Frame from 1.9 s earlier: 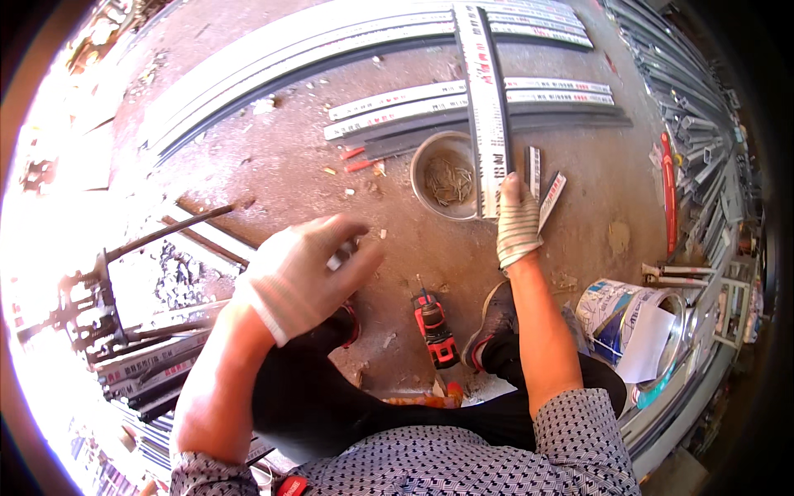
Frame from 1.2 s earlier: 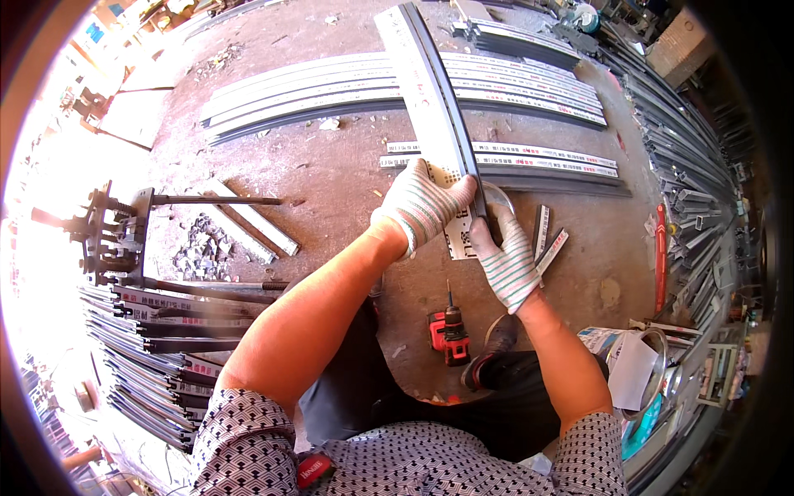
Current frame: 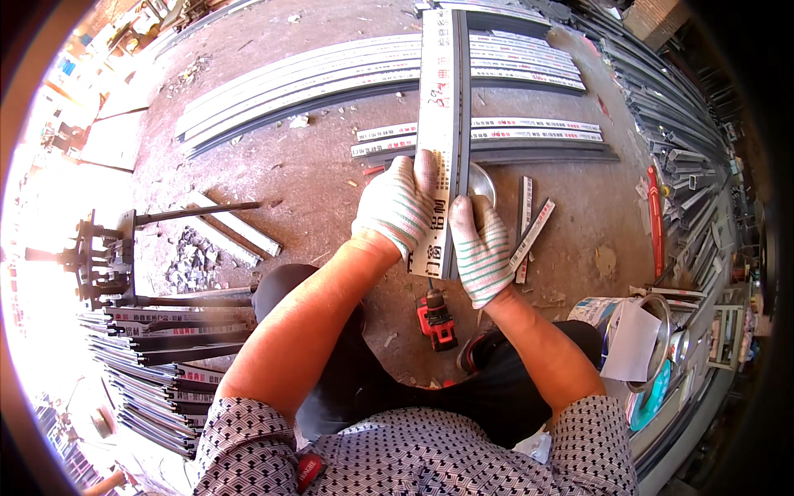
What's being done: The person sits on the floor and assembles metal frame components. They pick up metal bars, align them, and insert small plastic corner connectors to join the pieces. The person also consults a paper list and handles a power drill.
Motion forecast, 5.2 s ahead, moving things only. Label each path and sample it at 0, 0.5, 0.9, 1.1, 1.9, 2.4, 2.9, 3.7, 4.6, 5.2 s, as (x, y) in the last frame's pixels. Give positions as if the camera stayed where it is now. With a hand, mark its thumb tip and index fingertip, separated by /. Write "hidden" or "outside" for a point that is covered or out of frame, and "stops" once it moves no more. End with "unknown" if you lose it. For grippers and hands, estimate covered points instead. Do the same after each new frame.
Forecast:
wide metal bar with white printed film: (438, 130) (426, 134) (427, 133) (423, 140) (426, 156) (414, 158) (416, 173) (413, 183) (395, 177) (343, 221)
narrow gray metal bar with printed strip: (462, 131) (451, 135) (450, 134) (447, 140) (447, 158) (435, 160) (436, 172) (436, 181) (417, 176) (363, 209)
left hand: (431, 158)/(417, 176) (414, 146)/(426, 164) (455, 185)/(437, 184) (455, 198)/(439, 190) (452, 191)/(431, 200) (438, 182)/(415, 194) (445, 188)/(416, 200) (444, 202)/(422, 205) (417, 172)/(398, 177) (295, 101)/(280, 111)
right hand: (459, 202)/(454, 215) (448, 218)/(437, 212) (450, 217)/(441, 207) (451, 226)/(441, 217) (446, 221)/(432, 227) (437, 230)/(423, 240) (442, 238)/(426, 252) (441, 260)/(415, 274) (421, 295)/(414, 288) (417, 313)/(417, 307)

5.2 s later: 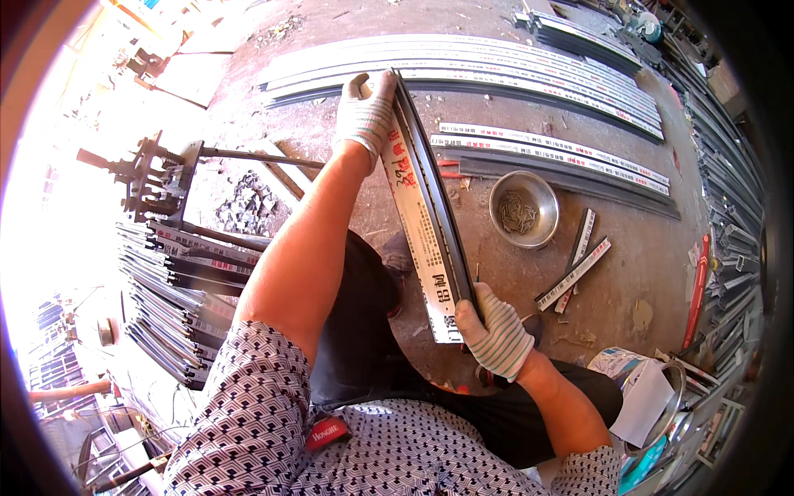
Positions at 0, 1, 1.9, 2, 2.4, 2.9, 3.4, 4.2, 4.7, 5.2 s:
wide metal bar with white printed film: (416, 198) (408, 214) (409, 218) (407, 224) (409, 236) (403, 239) (439, 232) (448, 271) (448, 259) (449, 261)
narrow gray metal bar with printed strip: (438, 192) (429, 203) (431, 211) (430, 217) (432, 228) (428, 232) (451, 227) (456, 268) (456, 258) (457, 260)
left hand: (394, 74)/(375, 81) (355, 98)/(355, 114) (355, 102)/(358, 108) (360, 102)/(362, 109) (367, 106)/(365, 112) (362, 108)/(362, 116) (410, 144)/(399, 156) (452, 242)/(458, 256) stops
right hand: (462, 305)/(463, 301) (482, 268)/(455, 280) (496, 266)/(463, 298) (483, 275)/(452, 302) (492, 286)/(444, 303) (480, 294)/(446, 313) (491, 287)/(474, 289) (477, 277)/(466, 290) (462, 263)/(465, 286) (465, 267)/(467, 290)

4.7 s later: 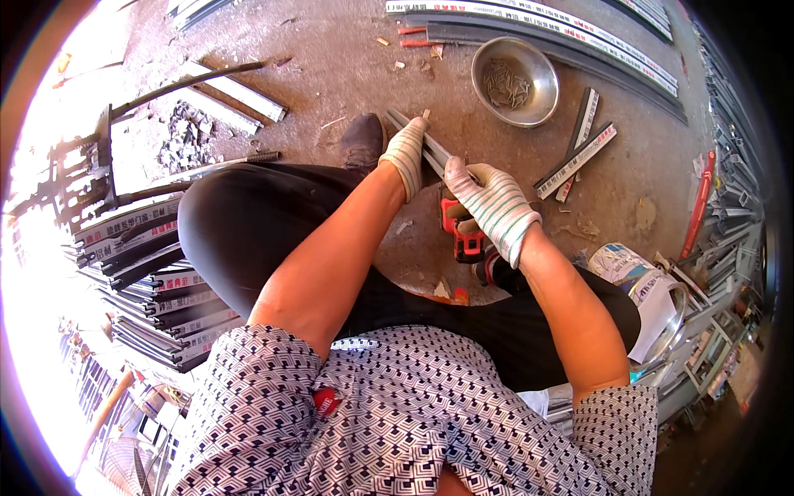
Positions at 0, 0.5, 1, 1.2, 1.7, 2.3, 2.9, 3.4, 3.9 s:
wide metal bar with white printed film: (426, 149) (428, 152) (428, 152) (426, 154) (420, 137) (416, 141) (420, 121) (431, 116) (429, 116)
narrow gray metal bar with printed strip: (435, 146) (437, 149) (441, 152) (436, 154) (439, 139) (431, 142) (432, 121) (439, 116) (441, 118)
left hand: (426, 116)/(435, 131) (430, 122)/(439, 136) (433, 128)/(429, 140) (429, 147)/(424, 161) (405, 147)/(413, 159) (393, 158)/(389, 170) (402, 93)/(411, 105) (417, 65)/(428, 92) (410, 63)/(419, 93)
right hand: (447, 159)/(452, 183) (452, 166)/(455, 187) (448, 175)/(463, 185) (441, 175)/(446, 191) (435, 176)/(431, 208) (421, 172)/(415, 205) (422, 151)/(436, 128) (444, 127)/(442, 109) (453, 126)/(446, 108)

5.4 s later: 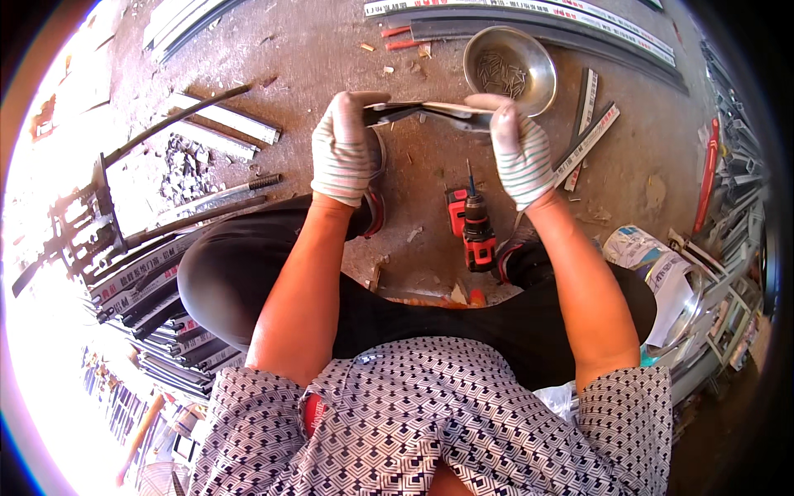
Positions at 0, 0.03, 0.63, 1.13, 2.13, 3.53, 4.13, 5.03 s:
wide metal bar with white printed film: (387, 113) (382, 110) (381, 133) (369, 99) outside outside outside outside
narrow gray metal bar with printed strip: (459, 115) (465, 112) (499, 136) (632, 124) (610, 239) stops
white paper sheet with handwritten list: (670, 298) (670, 298) (670, 298) (670, 298) (670, 298) (678, 301) (715, 102) (700, 103)
left hand: (343, 92)/(380, 94) (334, 93)/(373, 94) (339, 136)/(363, 141) (328, 159)/(358, 138) (428, 95)/(451, 49) (526, 104)/(528, 38) (431, 86)/(438, 51) (457, 120)/(466, 73)
right hand: (509, 103)/(477, 100) (516, 101)/(482, 99) (551, 125)/(532, 127) (628, 166)/(623, 148) (609, 184)/(610, 183) (656, 313)/(653, 307) (715, 222)/(709, 191) (707, 225)/(700, 198)

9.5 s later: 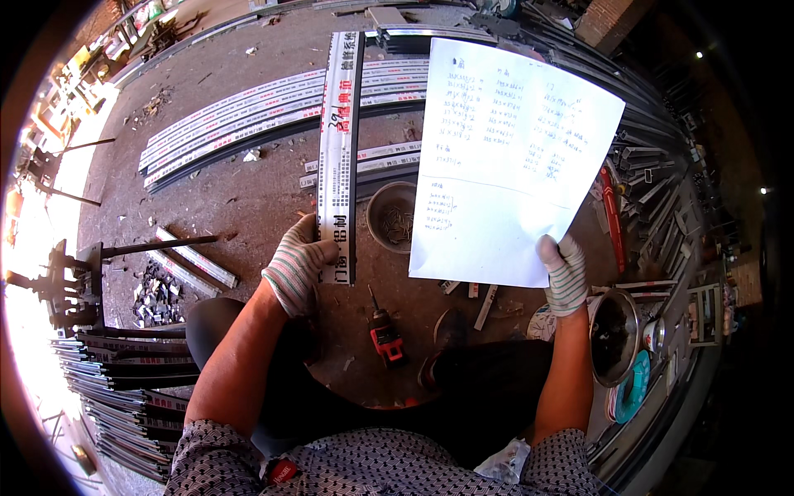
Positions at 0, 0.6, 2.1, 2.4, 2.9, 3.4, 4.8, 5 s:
wide metal bar with white printed film: (339, 154) (339, 153) (347, 154) (338, 155) (338, 153) (352, 173) (359, 198) (375, 190)
white paper sheet with handwritten list: (507, 166) (509, 166) (604, 198) (634, 270) (600, 328) (602, 345) stops
left hand: (340, 247)/(343, 221) (341, 246)/(343, 222) (340, 247)/(357, 226) (332, 245)/(349, 227) (338, 229)/(356, 222) (350, 254)/(374, 235) (352, 278)/(394, 262) (357, 300)/(391, 272)
right hand: (544, 240)/(534, 235) (546, 239)/(535, 234) (607, 260)/(600, 251) (622, 309)/(619, 305) (608, 362)/(604, 361) (620, 325)/(620, 315) (399, 286)/(402, 254) (394, 284)/(400, 255)

